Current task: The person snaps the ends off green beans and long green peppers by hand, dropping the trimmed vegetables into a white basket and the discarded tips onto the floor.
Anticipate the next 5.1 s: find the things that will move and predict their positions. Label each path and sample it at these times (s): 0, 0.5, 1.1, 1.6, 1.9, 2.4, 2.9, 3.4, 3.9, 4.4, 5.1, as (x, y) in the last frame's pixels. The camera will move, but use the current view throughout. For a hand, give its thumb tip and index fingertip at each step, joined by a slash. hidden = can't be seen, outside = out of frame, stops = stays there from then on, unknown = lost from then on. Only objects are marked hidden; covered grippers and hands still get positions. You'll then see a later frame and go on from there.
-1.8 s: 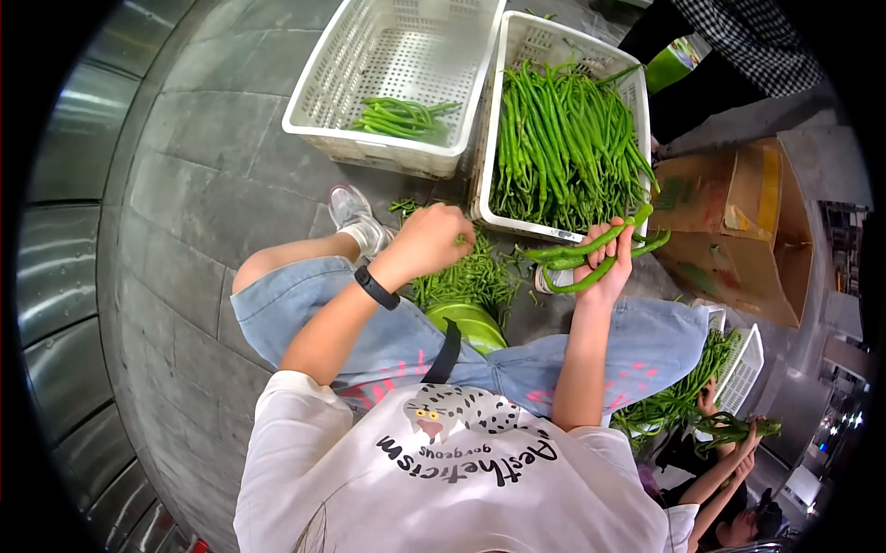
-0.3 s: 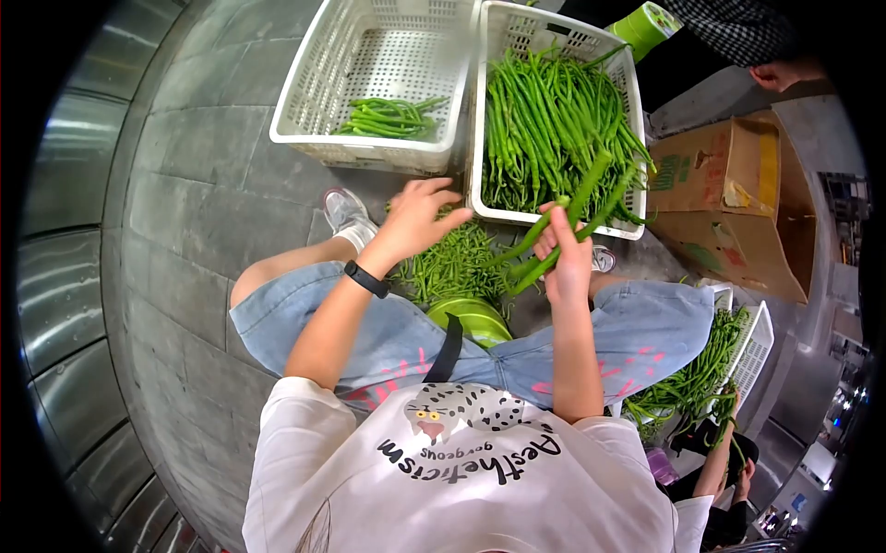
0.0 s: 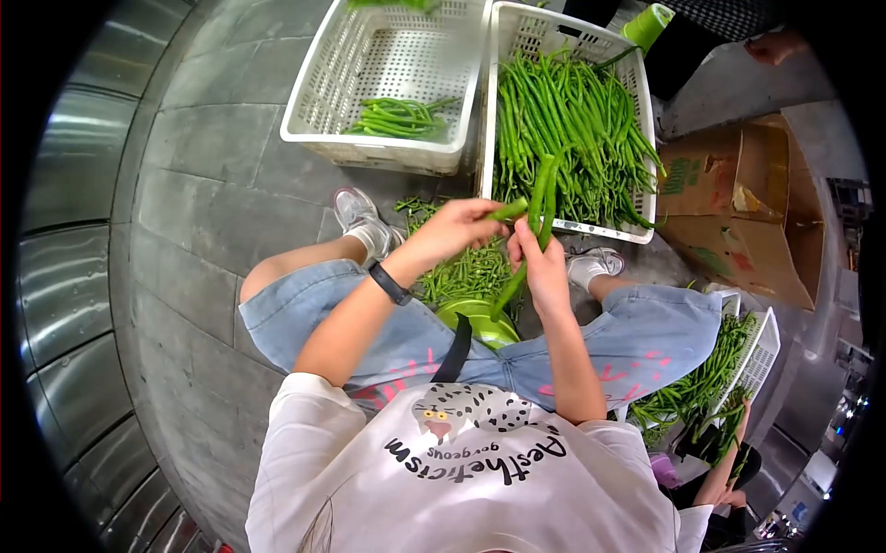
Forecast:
bunch of long green peppers: (533, 228) (471, 227) (463, 215) (485, 217) (487, 228) (488, 208) (484, 208) (434, 182) (417, 188) (429, 198) (409, 171)
left hand: (498, 224)/(508, 210) (471, 183)/(475, 180) (469, 183)/(481, 174) (507, 228)/(503, 222) (509, 241)/(506, 222) (501, 201)/(492, 197) (499, 205)/(494, 199) (440, 142)/(445, 145) (407, 142)/(407, 139) (416, 160)/(421, 152) (400, 140)/(420, 132)
right hand: (519, 223)/(504, 224) (501, 234)/(512, 245) (495, 228)/(495, 206) (513, 205)/(516, 213) (524, 213)/(524, 217) (512, 193)/(510, 195) (514, 192)/(507, 198) (487, 252)/(492, 242) (421, 225)/(425, 213) (444, 233)/(439, 225) (480, 229)/(470, 230)

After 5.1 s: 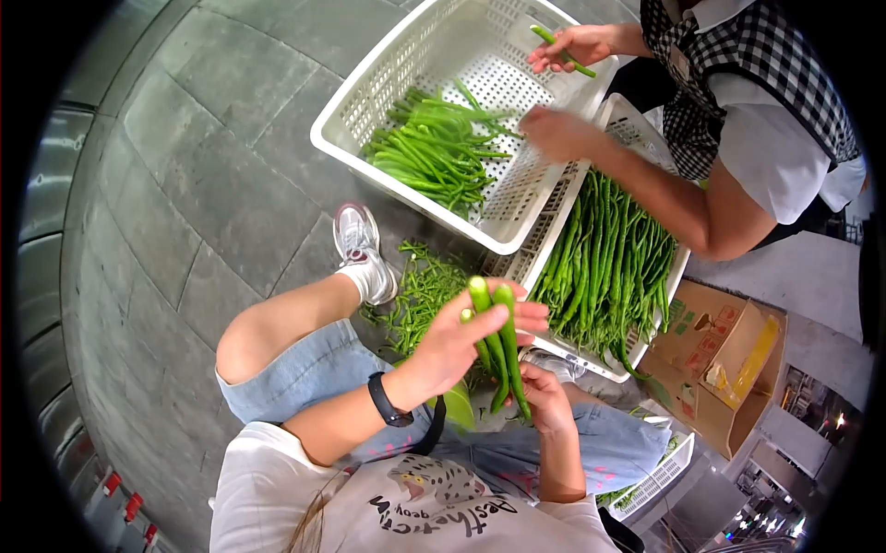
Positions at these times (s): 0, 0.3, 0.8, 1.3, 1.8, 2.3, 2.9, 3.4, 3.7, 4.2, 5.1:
bunch of long green peppers: (497, 346) (489, 345) (485, 330) (480, 340) (513, 247) (544, 228) (640, 405) (630, 389) (654, 360) (432, 145) hidden
left hand: (504, 306)/(521, 291) (489, 291)/(503, 279) (498, 309)/(504, 286) (414, 251)/(407, 231) (403, 267)/(408, 245) (507, 375)/(492, 374) (513, 407)/(515, 402) (510, 380)/(519, 382) (510, 389)/(515, 382) (471, 372)/(484, 343) (468, 372)/(482, 345)
right hand: (515, 382)/(504, 378) (508, 389)/(496, 388) (502, 373)/(495, 353) (488, 387)/(486, 365) (528, 251)/(506, 250) (545, 241)/(534, 220) (616, 418)/(639, 389) (648, 394)/(646, 378) (639, 360)/(653, 341) (455, 175)/(458, 153) (444, 182)/(456, 163)

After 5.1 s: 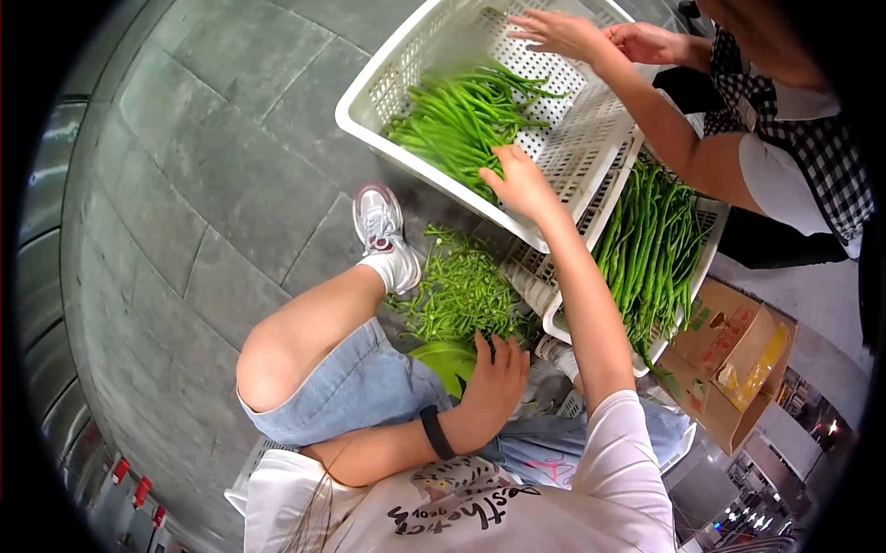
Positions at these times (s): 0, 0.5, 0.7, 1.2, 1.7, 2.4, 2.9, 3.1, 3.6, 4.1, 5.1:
handful of long green peppers: hidden hidden hidden hidden hidden (537, 415) (575, 436) (591, 442) (544, 364) (542, 368) (582, 403)
left hand: (508, 377)/(522, 349) (507, 384)/(529, 357) (512, 387)/(532, 362) (519, 389)/(540, 363) (602, 416)/(638, 410) (584, 425)/(596, 417) (588, 445)/(586, 436) (593, 453)/(591, 442) (539, 305)/(572, 301) (538, 299)/(569, 317) (598, 404)/(596, 396)
right hand: (485, 171)/(497, 150) (657, 298)/(656, 288) (632, 332)/(629, 327) (600, 280)/(615, 282) (605, 395)/(613, 380) (599, 426)/(599, 422) (602, 435)/(601, 428) (605, 432)/(603, 428) (556, 424)/(564, 420) (618, 295)/(634, 291) (610, 412)/(615, 394)

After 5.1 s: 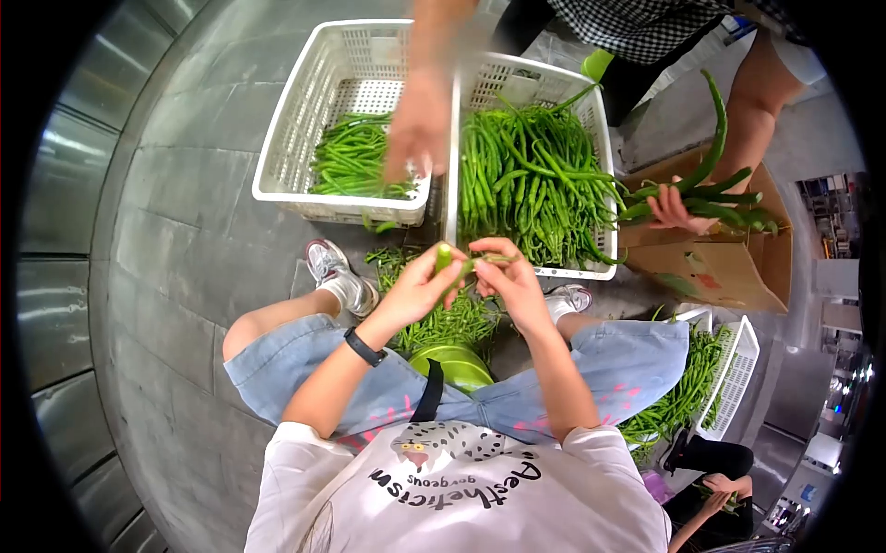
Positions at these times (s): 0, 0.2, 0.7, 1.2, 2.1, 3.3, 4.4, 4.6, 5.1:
handful of long green peppers: (443, 270) (448, 274) (419, 269) (358, 265) (373, 257) (342, 251) (413, 284) (430, 279) (321, 257)
left hand: (459, 264)/(464, 264) (467, 276)/(463, 274) (429, 236)/(439, 243) (307, 194)/(318, 194) (316, 201)/(327, 202) (302, 203)/(309, 210) (456, 305)/(461, 288) (448, 284)/(451, 278) (269, 202)/(279, 201)
right hand: (477, 265)/(474, 250) (476, 269)/(475, 268) (502, 248)/(497, 253) (474, 300)/(466, 295) (441, 285)/(446, 290) (493, 235)/(502, 217) (481, 291)/(477, 322) (482, 278)/(469, 310) (460, 331)/(462, 322)

